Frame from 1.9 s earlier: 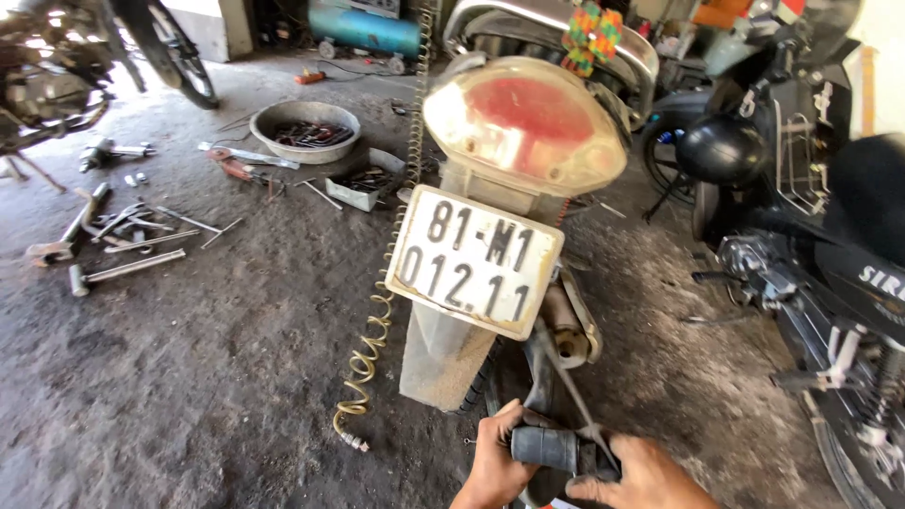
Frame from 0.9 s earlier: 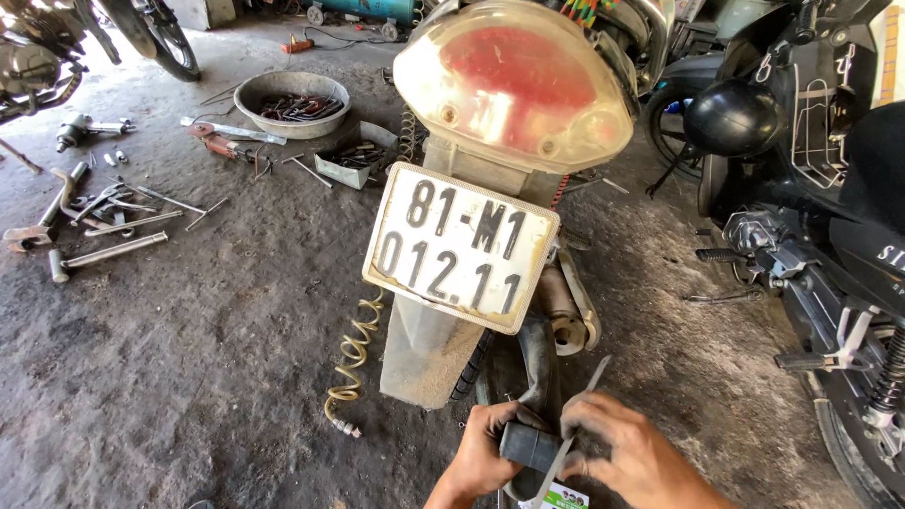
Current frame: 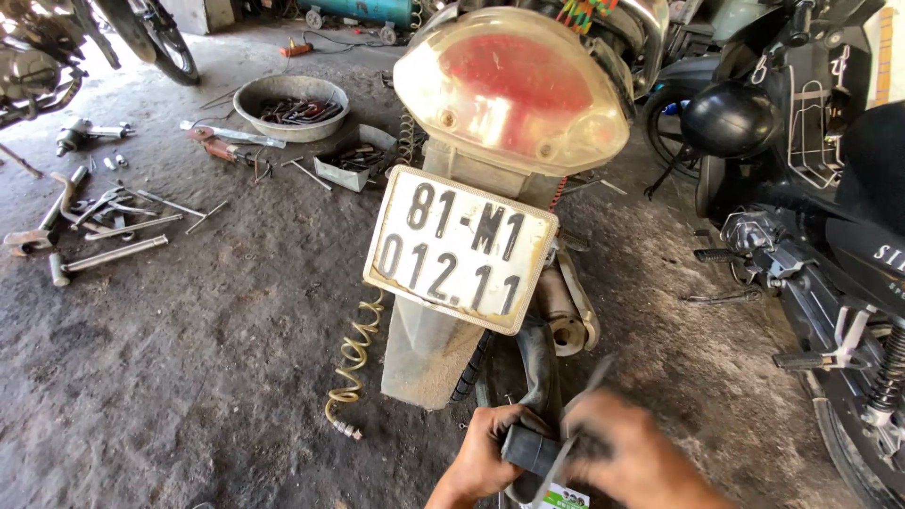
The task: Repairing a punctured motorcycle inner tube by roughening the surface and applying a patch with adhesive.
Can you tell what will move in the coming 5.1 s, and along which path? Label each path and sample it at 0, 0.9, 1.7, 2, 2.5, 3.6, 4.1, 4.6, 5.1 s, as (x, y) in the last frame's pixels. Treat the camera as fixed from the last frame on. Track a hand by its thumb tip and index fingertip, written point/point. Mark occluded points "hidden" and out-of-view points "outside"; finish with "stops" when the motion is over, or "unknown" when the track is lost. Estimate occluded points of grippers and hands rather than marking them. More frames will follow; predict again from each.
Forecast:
thin metal hacksaw blade: (573, 431) (569, 416) (566, 440) (564, 440) (568, 412) (555, 448) (577, 416) (579, 419) (579, 423)
left hand: (535, 458)/(545, 440) (534, 457)/(544, 444) (549, 467)/(545, 448) (553, 475)/(540, 447) (530, 456)/(538, 445) (534, 465)/(538, 441) (540, 453)/(549, 433) stops
right hand: (555, 471)/(566, 446) (585, 407)/(593, 390) (550, 479)/(571, 444) (547, 484)/(555, 456) (590, 410)/(605, 392) (539, 467)/(553, 443) (586, 418)/(605, 392) (574, 435)/(598, 409) (572, 436)/(588, 414)

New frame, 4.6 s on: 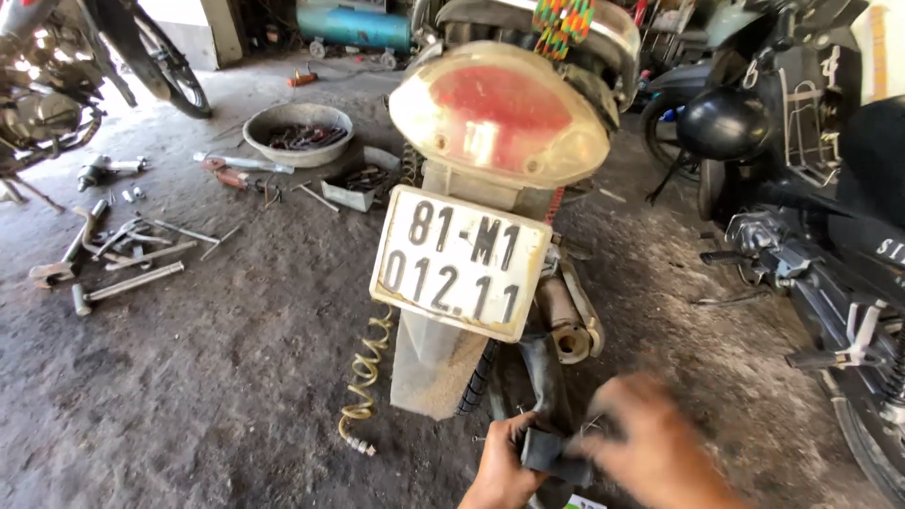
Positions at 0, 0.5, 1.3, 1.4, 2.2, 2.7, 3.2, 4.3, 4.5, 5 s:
thin metal hacksaw blade: (583, 428) (582, 432) (590, 414) (585, 432) (575, 447) (579, 403) (576, 441) (568, 451) (579, 423) (567, 459)
right hand: (578, 445)/(601, 417) (576, 445)/(591, 422) (609, 403)/(626, 373) (569, 449)/(596, 424) (566, 462)/(586, 440) (605, 396)/(627, 368) (553, 466)/(572, 464) (545, 484)/(566, 452) (585, 421)/(600, 391) (543, 484)/(569, 463)

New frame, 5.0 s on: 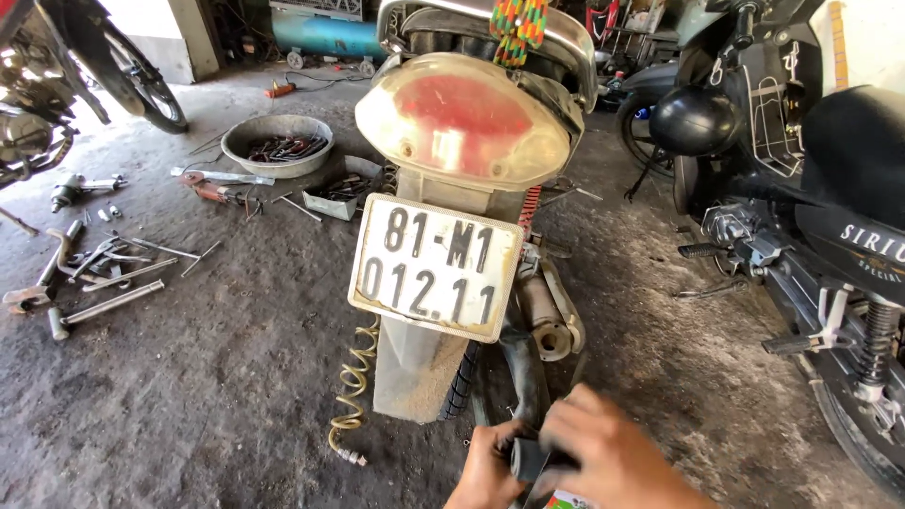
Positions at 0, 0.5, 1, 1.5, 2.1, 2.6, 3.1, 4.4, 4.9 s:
thin metal hacksaw blade: (549, 455) (557, 415) (543, 455) (557, 414) (554, 430) (547, 448) (562, 427) (564, 431) (562, 421)
right hand: (525, 482)/(551, 459) (574, 405)/(586, 371) (523, 475)/(535, 450) (572, 403)/(585, 382) (570, 416)/(581, 395) (529, 462)/(550, 436) (583, 412)/(591, 398) (561, 447)/(570, 416) (562, 428)/(577, 402)

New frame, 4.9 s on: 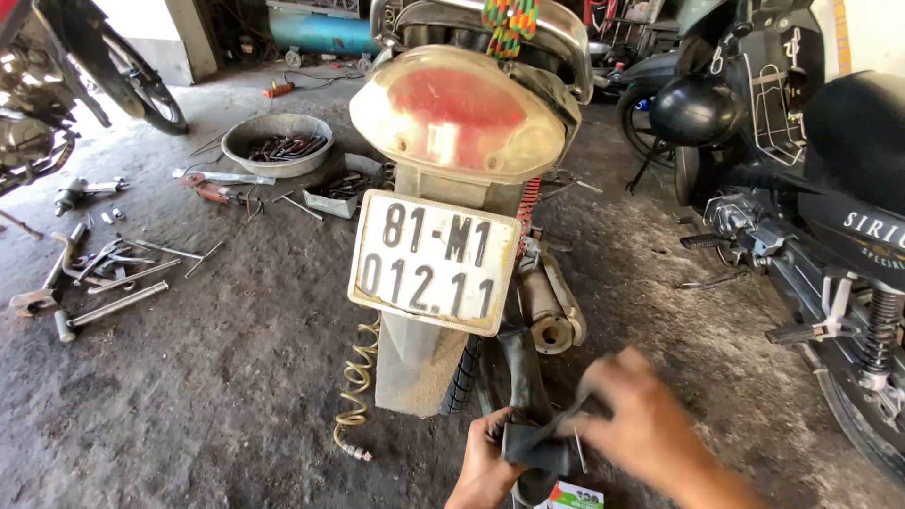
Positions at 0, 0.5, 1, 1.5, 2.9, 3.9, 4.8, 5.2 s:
thin metal hacksaw blade: (568, 413) (565, 433) (570, 402) (555, 435) (557, 403) (565, 412) (565, 426) (559, 418)
left hand: (548, 451)/(548, 427) (557, 460)/(550, 431) (549, 465)/(541, 422) (555, 470)/(542, 427) (545, 471)/(520, 414) (550, 474)/(546, 431) (553, 468)/(554, 436) (551, 472)/(540, 423)
right hand: (569, 420)/(583, 394) (559, 448)/(577, 420) (582, 394)/(600, 362) (534, 456)/(551, 435) (526, 471)/(538, 440) (563, 415)/(577, 392) (562, 438)/(579, 411) (571, 407)/(571, 380)

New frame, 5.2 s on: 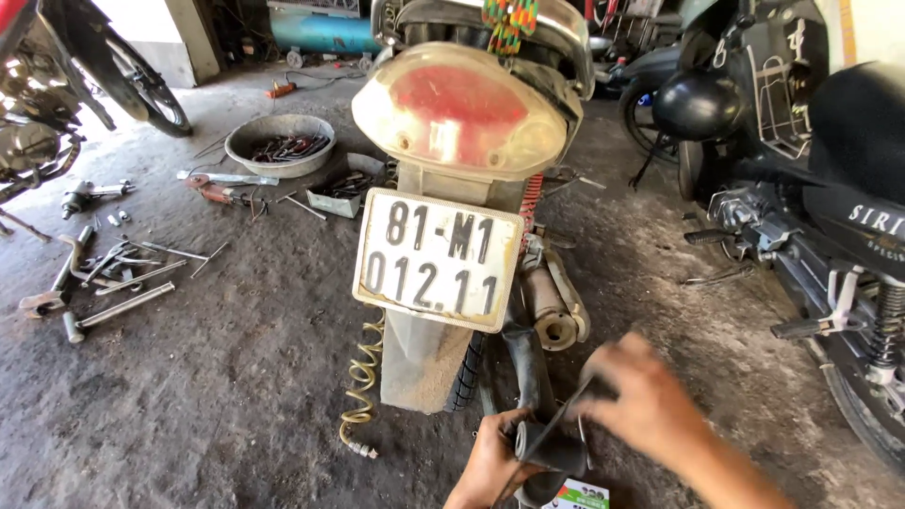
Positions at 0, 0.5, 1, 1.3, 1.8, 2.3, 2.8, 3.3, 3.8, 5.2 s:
thin metal hacksaw blade: (561, 414) (563, 418) (560, 422) (568, 385) (564, 411) (557, 438) (561, 426) (560, 431) (568, 427) (568, 429)
left hand: (554, 467)/(543, 420) (547, 461)/(525, 417) (552, 448)/(543, 449) (551, 472)/(520, 420) (552, 450)/(556, 439) (566, 458)/(552, 448) (562, 465)/(558, 446) (547, 455)/(547, 441) (548, 451)/(548, 443) (556, 467)/(549, 434)
right hand: (573, 403)/(573, 377) (561, 429)/(574, 397) (560, 428)/(569, 403) (526, 460)/(525, 437) (574, 401)/(589, 373) (546, 457)/(565, 429) (572, 419)/(583, 397) (548, 446)/(569, 416) (574, 431)/(582, 408) (568, 435)/(568, 402)

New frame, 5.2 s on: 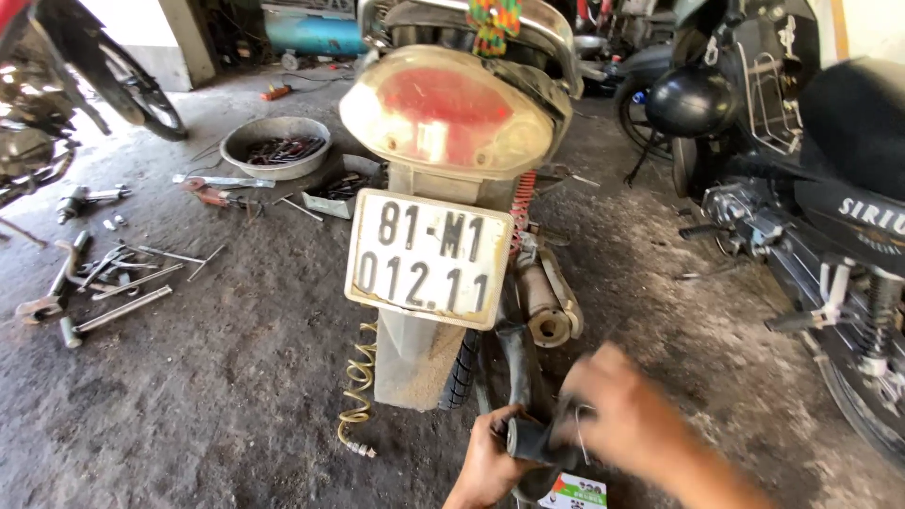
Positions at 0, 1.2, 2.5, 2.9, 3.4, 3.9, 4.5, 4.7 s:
black rubber inner tube: (533, 436) (537, 437) (536, 428) (536, 424) (527, 432) (544, 450) (562, 458) (559, 461)
thin metal hacksaw blade: (560, 424) (562, 399) (560, 429) (563, 394) (546, 420) (609, 396) (623, 397) (632, 420)
left hand: (549, 462)/(542, 430) (544, 465)/(532, 423) (549, 461)/(537, 422) (549, 461)/(533, 419) (542, 464)/(520, 417) (546, 462)/(548, 437) (580, 501)/(556, 420) outside/(549, 416)
right hand: (561, 430)/(560, 397) (568, 392)/(587, 358) (562, 429)/(578, 410) (573, 388)/(590, 367) (535, 435)/(559, 408) (577, 417)/(583, 433) (592, 433)/(575, 459) (598, 461)/(572, 466)

